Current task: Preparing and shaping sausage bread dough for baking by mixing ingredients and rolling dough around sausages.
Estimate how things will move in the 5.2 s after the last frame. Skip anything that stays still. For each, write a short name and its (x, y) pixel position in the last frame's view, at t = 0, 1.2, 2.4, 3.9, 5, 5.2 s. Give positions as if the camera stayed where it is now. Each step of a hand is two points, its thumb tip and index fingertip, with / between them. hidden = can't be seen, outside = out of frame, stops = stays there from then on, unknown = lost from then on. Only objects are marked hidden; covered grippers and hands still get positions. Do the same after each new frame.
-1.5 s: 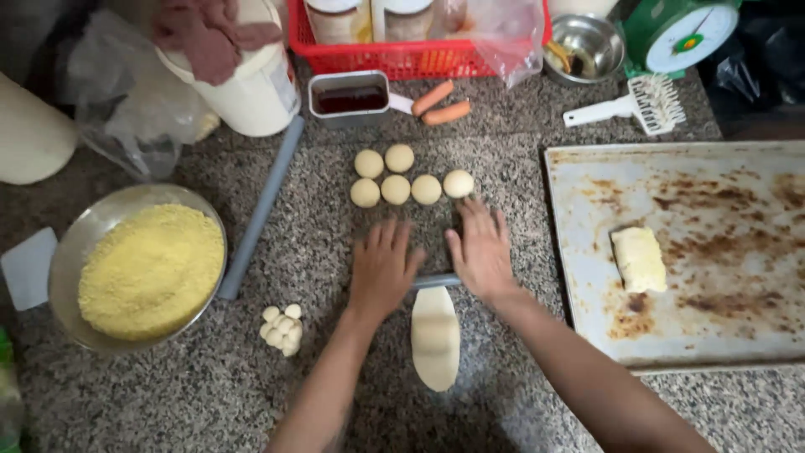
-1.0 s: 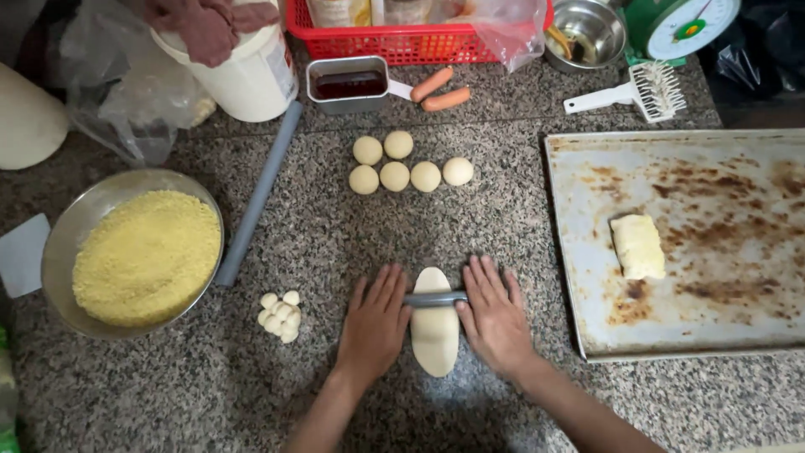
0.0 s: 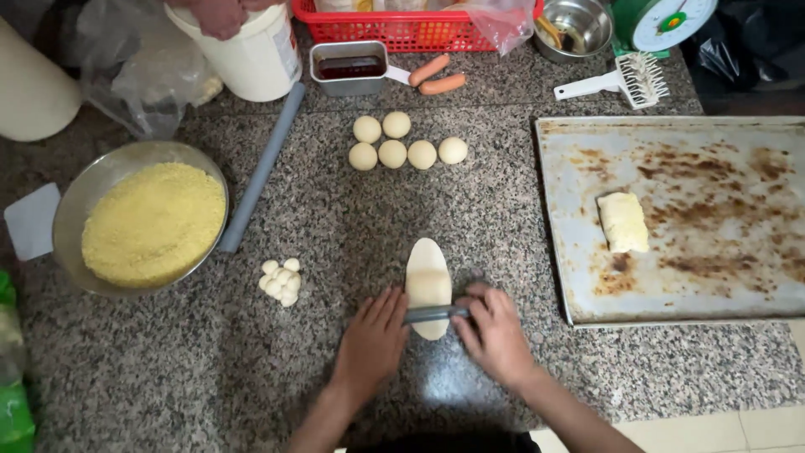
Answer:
short grey rolling pin: (430, 313) (428, 273) (401, 269) (441, 269) (441, 264) (455, 281)
left hand: (408, 324)/(402, 290) (445, 319)/(407, 298) (410, 309)/(388, 296) (419, 280)/(381, 283) (453, 314)/(428, 292) (431, 292)/(393, 286)
right hand: (455, 312)/(460, 298) (438, 247)/(419, 246) (408, 253)/(384, 244) (391, 238)/(376, 223) (445, 244)/(434, 234) (403, 244)/(389, 229)

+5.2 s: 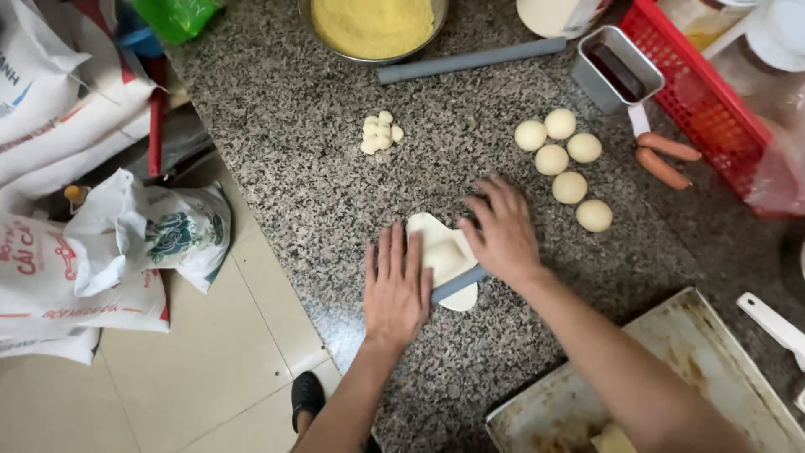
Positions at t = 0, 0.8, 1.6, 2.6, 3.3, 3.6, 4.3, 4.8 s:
short grey rolling pin: (457, 284) (438, 238) (436, 212) (477, 236) (423, 278) (421, 275) (397, 296) (372, 183)
left hand: (434, 266)/(420, 230) (402, 270)/(405, 235) (385, 233)/(397, 211) (493, 211)/(513, 186) (392, 259)/(426, 244) (437, 237)/(465, 211) (361, 255)/(397, 253) (342, 213)/(356, 177)
right hand: (464, 219)/(470, 199) (471, 238)/(466, 214) (466, 225)/(475, 192) (512, 233)/(546, 230) (429, 309)/(441, 305) (479, 291)/(508, 284) (414, 324)/(457, 314) (436, 309)/(473, 289)

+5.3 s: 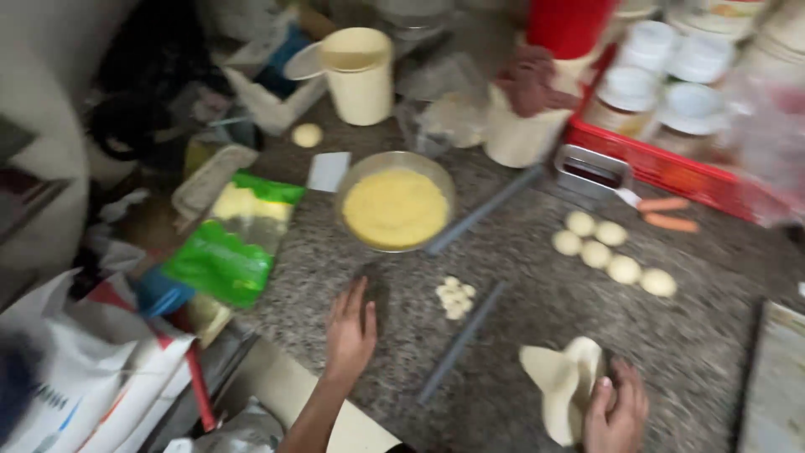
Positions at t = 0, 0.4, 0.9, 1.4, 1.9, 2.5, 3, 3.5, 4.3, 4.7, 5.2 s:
green mozzarella bag: (239, 237) (239, 237) (239, 237) (239, 237) (241, 225) (234, 177) (264, 169) (259, 178) (241, 200) (262, 209) (265, 214)
left hand: (371, 308)/(363, 280) (247, 336)/(239, 326) (235, 199)/(233, 175) (213, 267)/(215, 241) (224, 280)/(223, 266) (250, 207)/(250, 215) (273, 176)/(277, 187) (265, 188)/(266, 195) (240, 221)/(239, 230) (275, 235)/(279, 237) (288, 232)/(296, 237)
right hand: (600, 385)/(611, 367) (449, 327)/(452, 305) (337, 260)/(342, 241) (288, 243)/(288, 224) (257, 271)/(260, 263) (238, 138)/(247, 138) (256, 138)/(267, 141) (262, 144)/(270, 149) (245, 174)/(253, 177) (260, 192)/(268, 193) (262, 189)/(269, 190)

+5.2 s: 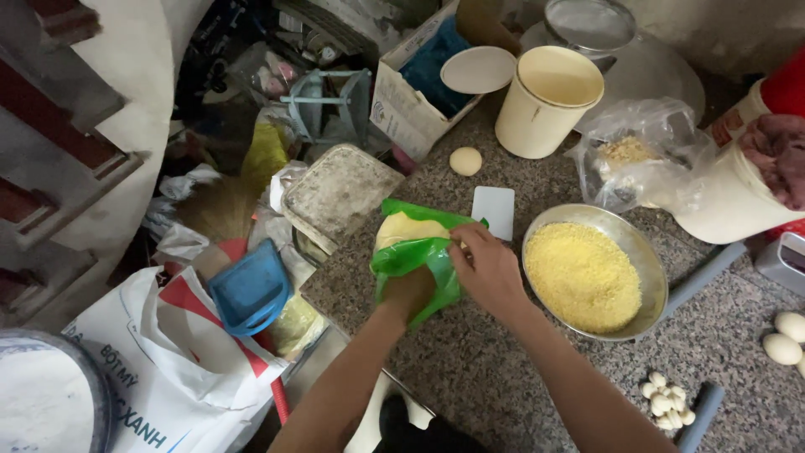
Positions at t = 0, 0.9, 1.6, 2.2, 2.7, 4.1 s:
green mozzarella bag: (421, 258) (418, 267) (415, 264) (397, 262) stops
pinch of shredded cheese: hidden (399, 293) (392, 293) (486, 353) outside outside
left hand: (422, 271)/(423, 274) (397, 298)/(405, 288) (394, 287)/(382, 305) (477, 363)/(485, 353) outside outside
right hand: (454, 243)/(454, 242) (417, 295)/(420, 286) (415, 311)/(426, 307) (521, 360)/(516, 339) outside outside

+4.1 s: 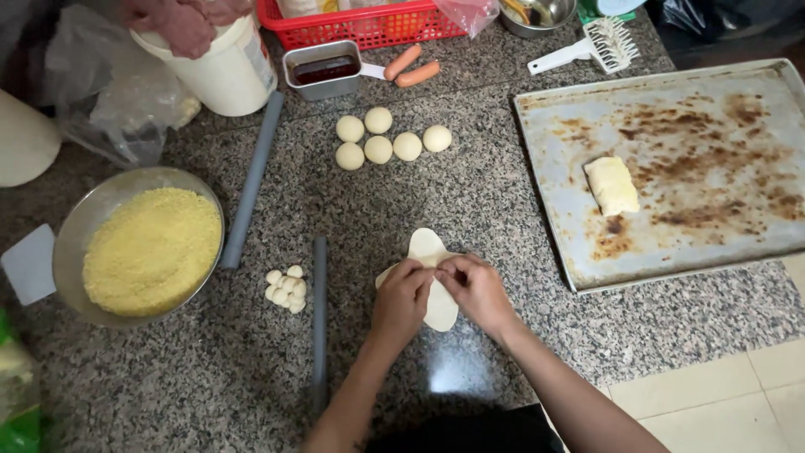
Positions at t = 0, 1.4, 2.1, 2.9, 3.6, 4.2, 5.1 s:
pink sausage: (418, 74) (418, 74) (418, 74) (416, 84) (441, 158) (447, 259) (433, 276)
left hand: (431, 282)/(435, 275) (417, 276)/(420, 273) (378, 268)/(377, 261) (364, 237)/(355, 261) (394, 202)/(388, 180) (433, 270)/(427, 262) (424, 273)/(415, 266)
right hand: (439, 279)/(439, 274) (443, 272)/(443, 267) (441, 242)/(439, 243) (430, 92)/(422, 71) (455, 155)/(433, 162) (456, 266)/(444, 249) (446, 269)/(450, 281)

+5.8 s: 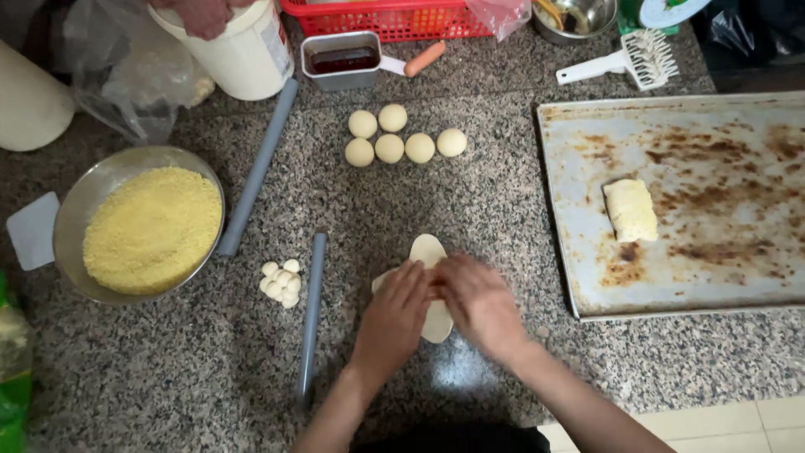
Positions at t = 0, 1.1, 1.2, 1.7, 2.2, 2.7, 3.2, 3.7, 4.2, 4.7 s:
left hand: (426, 301)/(424, 277) (421, 329)/(422, 289) (419, 326)/(422, 286) (421, 253)/(418, 243) (420, 257)/(421, 251) (416, 254)/(421, 252) (423, 318)/(429, 302) (427, 335)/(429, 309) (425, 345)/(429, 328) (435, 327)/(431, 310)
right hand: (445, 292)/(446, 271) (432, 328)/(430, 289) (431, 326)/(428, 286) (433, 257)/(431, 238) (434, 259)/(437, 251) (444, 264)/(449, 257) (442, 317)/(443, 305) (436, 333)/(436, 310) (462, 328)/(453, 310) (449, 324)/(446, 318)

